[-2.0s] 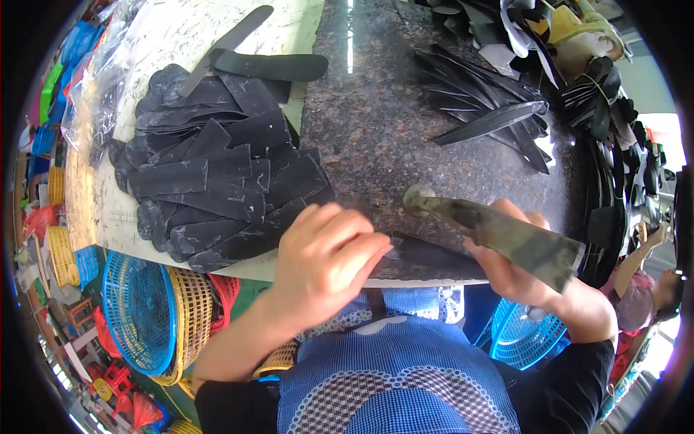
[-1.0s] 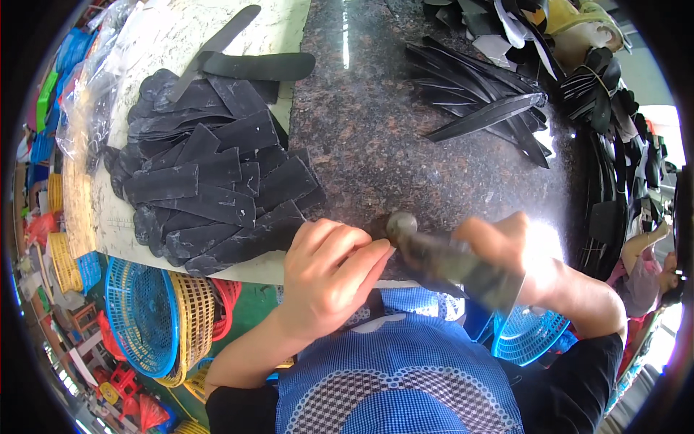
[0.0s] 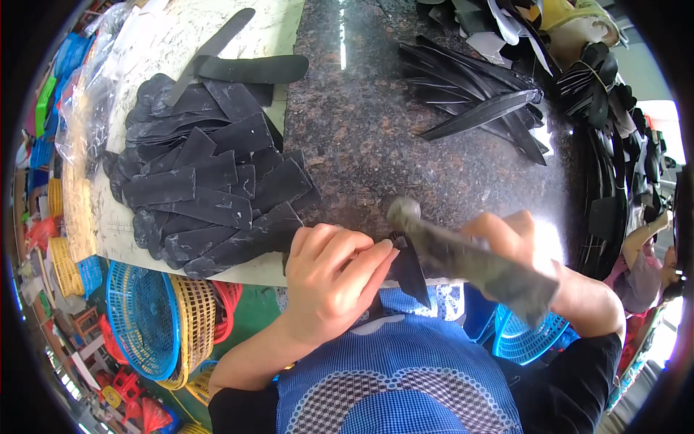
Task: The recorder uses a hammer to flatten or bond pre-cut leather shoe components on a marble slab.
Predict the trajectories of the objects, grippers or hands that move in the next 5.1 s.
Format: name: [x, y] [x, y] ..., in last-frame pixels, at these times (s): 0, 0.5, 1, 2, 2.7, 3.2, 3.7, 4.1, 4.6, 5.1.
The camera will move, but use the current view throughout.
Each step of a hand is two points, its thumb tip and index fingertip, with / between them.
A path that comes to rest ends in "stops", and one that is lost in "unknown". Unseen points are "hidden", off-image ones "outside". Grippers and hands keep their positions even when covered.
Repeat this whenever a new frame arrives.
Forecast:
metal cobbler's hammer: [472, 260] [471, 251] [478, 240] [515, 195] [511, 191] [499, 207] [489, 230] [502, 209] [486, 218] [457, 246]
black leather strip: [408, 271] [404, 273] [398, 271] [416, 237] [435, 206] [431, 212] [436, 203] [426, 210] [414, 218] [415, 216]
left hand: [385, 258]/[386, 246] [391, 260]/[392, 250] [388, 247]/[401, 235] [403, 241]/[412, 233] [414, 221]/[432, 204] [408, 222]/[418, 212] [404, 230]/[426, 202] [383, 253]/[407, 220] [362, 267]/[379, 240] [356, 264]/[358, 256]
right hand: [453, 257]/[468, 244] [460, 263]/[473, 245] [473, 251]/[490, 234] [487, 222]/[490, 205] [498, 226]/[513, 214] [488, 226]/[491, 209] [488, 222]/[494, 211] [475, 238]/[472, 228] [455, 241]/[451, 223] [438, 263]/[438, 242]

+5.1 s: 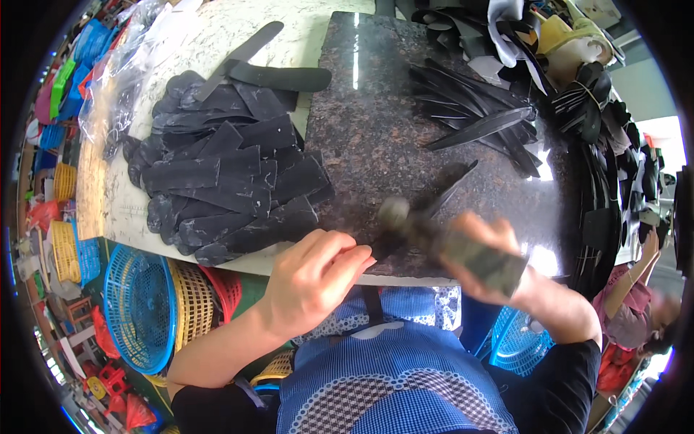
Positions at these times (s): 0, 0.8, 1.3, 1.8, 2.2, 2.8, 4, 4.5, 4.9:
metal cobbler's hammer: [455, 247] [395, 287] [570, 206] [558, 208] [556, 209] [502, 240] [568, 212] [257, 166] [293, 138]
black leather strip: [418, 217] [422, 217] [438, 181] [405, 190] [417, 217] [448, 216] [475, 116] stops
black leather strip: [180, 174] [180, 174] [180, 174] [180, 174] [180, 174] [180, 174] hidden [200, 160] [49, 192]
left hand: [361, 261]/[364, 251] [354, 271]/[351, 270] [428, 198]/[445, 174] [438, 192]/[435, 169] [419, 247]/[440, 218] [426, 252]/[451, 215] [236, 112]/[243, 99] [199, 181]/[189, 171] [51, 196]/[56, 188]
right hand: [437, 263]/[438, 243] [410, 274]/[432, 261] [559, 219]/[545, 230] [547, 229]/[534, 230] [546, 233]/[533, 233] [490, 263]/[489, 242] [565, 230]/[550, 223] [272, 201]/[289, 186] [296, 185]/[313, 177]

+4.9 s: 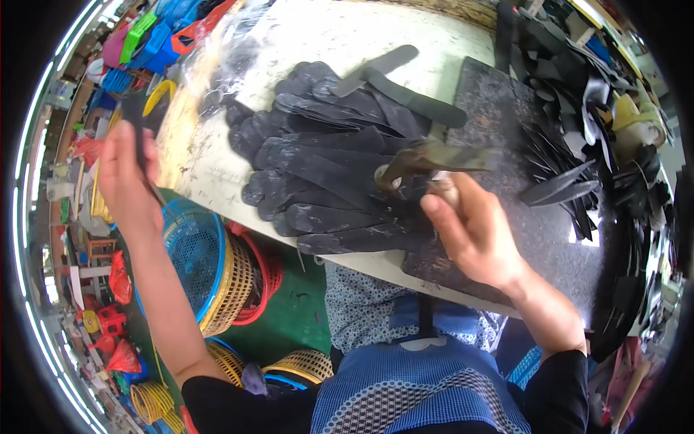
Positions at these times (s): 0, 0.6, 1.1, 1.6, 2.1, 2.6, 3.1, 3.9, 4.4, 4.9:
metal cobbler's hammer: [434, 165] [576, 289] [563, 280] [540, 304] [574, 275] [552, 280] [534, 295] [526, 297] [514, 304] [513, 292]
black leather strip: [136, 125] [535, 254] [537, 248] [527, 256] [531, 251] [529, 252] [521, 253] [521, 256] [516, 251] [511, 254]
left hand: [135, 130]/[143, 125] [520, 251]/[536, 239] [513, 261]/[531, 255] [499, 262]/[519, 252] [506, 254]/[525, 247] [494, 262]/[515, 252] [478, 270]/[491, 260] [469, 277]/[489, 261] [456, 285]/[467, 268] [453, 283]/[454, 274]
right hand: [431, 204]/[440, 201] [560, 302]/[561, 295] [560, 288]/[567, 276] [534, 306]/[547, 289] [549, 278]/[559, 270] [537, 288]/[544, 280] [526, 297]/[532, 284] [527, 296]/[526, 281] [518, 302]/[512, 298] [499, 307]/[509, 289]

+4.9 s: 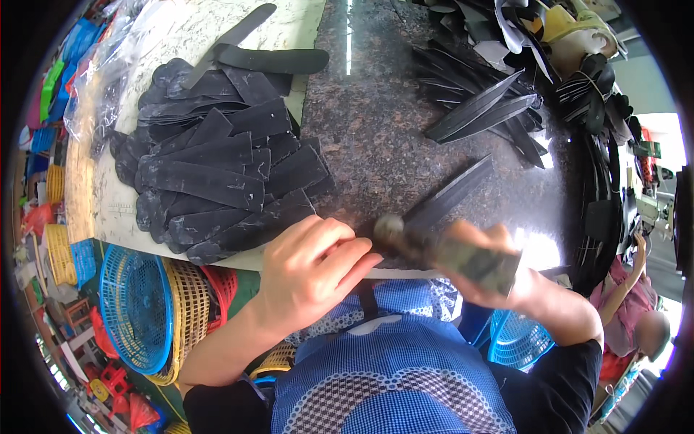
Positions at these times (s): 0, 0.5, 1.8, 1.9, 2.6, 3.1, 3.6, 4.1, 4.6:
metal cobbler's hammer: [450, 253] [456, 257] [476, 261] [478, 260] [484, 257] [466, 259] [464, 268] stops
black leather strip: [434, 206] [448, 213] [414, 248] [413, 249] [425, 253] [420, 253] [418, 256] [423, 265] [423, 268]
left hand: [369, 257]/[362, 247] [369, 250]/[369, 237] [387, 250]/[386, 237] [374, 242]/[384, 225] [396, 236]/[406, 218] [392, 233]/[395, 220] [388, 237]/[399, 224] [393, 245]/[406, 232] [401, 248]/[407, 235]
right hand: [436, 273]/[442, 250] [446, 267]/[449, 248] [456, 266]/[466, 244] [457, 268]/[468, 246] [470, 271]/[481, 254] [465, 258]/[479, 244] [466, 263]/[480, 252] stops

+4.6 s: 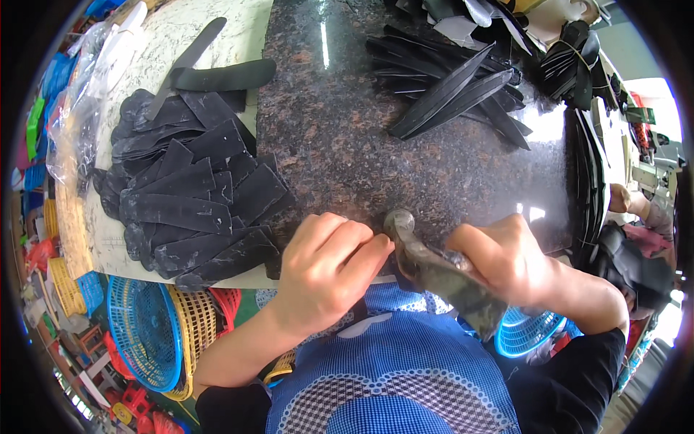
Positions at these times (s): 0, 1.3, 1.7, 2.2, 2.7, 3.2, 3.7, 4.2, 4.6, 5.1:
metal cobbler's hammer: [445, 271] [472, 253] [502, 216] [476, 230] [484, 232] [486, 210] [460, 236] [496, 208] [481, 176] [461, 194]
black leather strip: [403, 273] [400, 273] [412, 212] [412, 216] [414, 218] [417, 200] [414, 203] [421, 192] [411, 199] [396, 208]
left hand: [380, 253]/[383, 242] [390, 260]/[392, 249] [402, 205]/[408, 200] [394, 232]/[410, 210] [397, 223]/[411, 211] [396, 217]/[416, 191] [384, 228]/[392, 213] [383, 237]/[404, 204] [370, 254]/[382, 224] [355, 261]/[360, 246]
right hand: [448, 265]/[462, 252] [458, 258]/[472, 247] [485, 239]/[495, 224] [473, 240]/[488, 226] [478, 236]/[486, 220] [478, 218]/[483, 189] [464, 224]/[463, 208] [470, 217]/[476, 202] [456, 219]/[458, 204] [435, 237]/[437, 216]

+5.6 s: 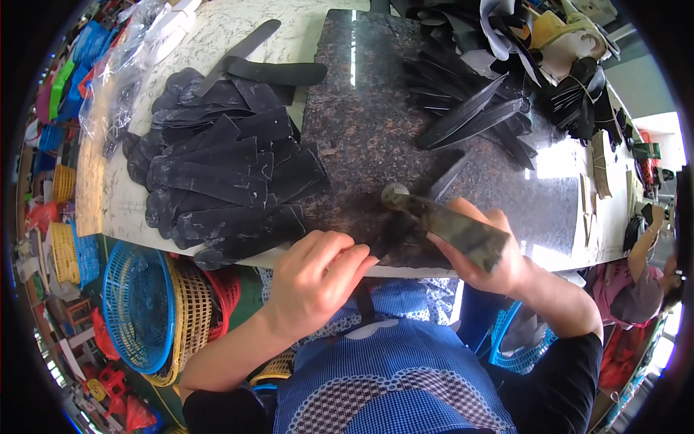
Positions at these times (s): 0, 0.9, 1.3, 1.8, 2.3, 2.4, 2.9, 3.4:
metal cobbler's hammer: [447, 225] [559, 175] [556, 182] [523, 176] [470, 183] [481, 180] [529, 183] [507, 249]
black leather strip: [418, 208] [437, 190] [492, 97] [470, 96] stops
black leather strip: [249, 241] [249, 241] [254, 238] [260, 234] [263, 195] [245, 190] [460, 245] [452, 213]
left hand: [363, 261]/[362, 251] [400, 230]/[407, 211] [458, 126]/[466, 98] [259, 246]/[248, 230] [265, 201]/[250, 195] [255, 197]/[243, 192] [462, 231]/[452, 225] [443, 215]/[464, 203]
right hand: [432, 262]/[437, 244] [544, 192]/[534, 210] [553, 205]/[537, 213] [520, 202]/[506, 214] [460, 213]/[457, 236] [468, 209]/[462, 226] [486, 223]/[503, 213] [499, 264]/[499, 247]

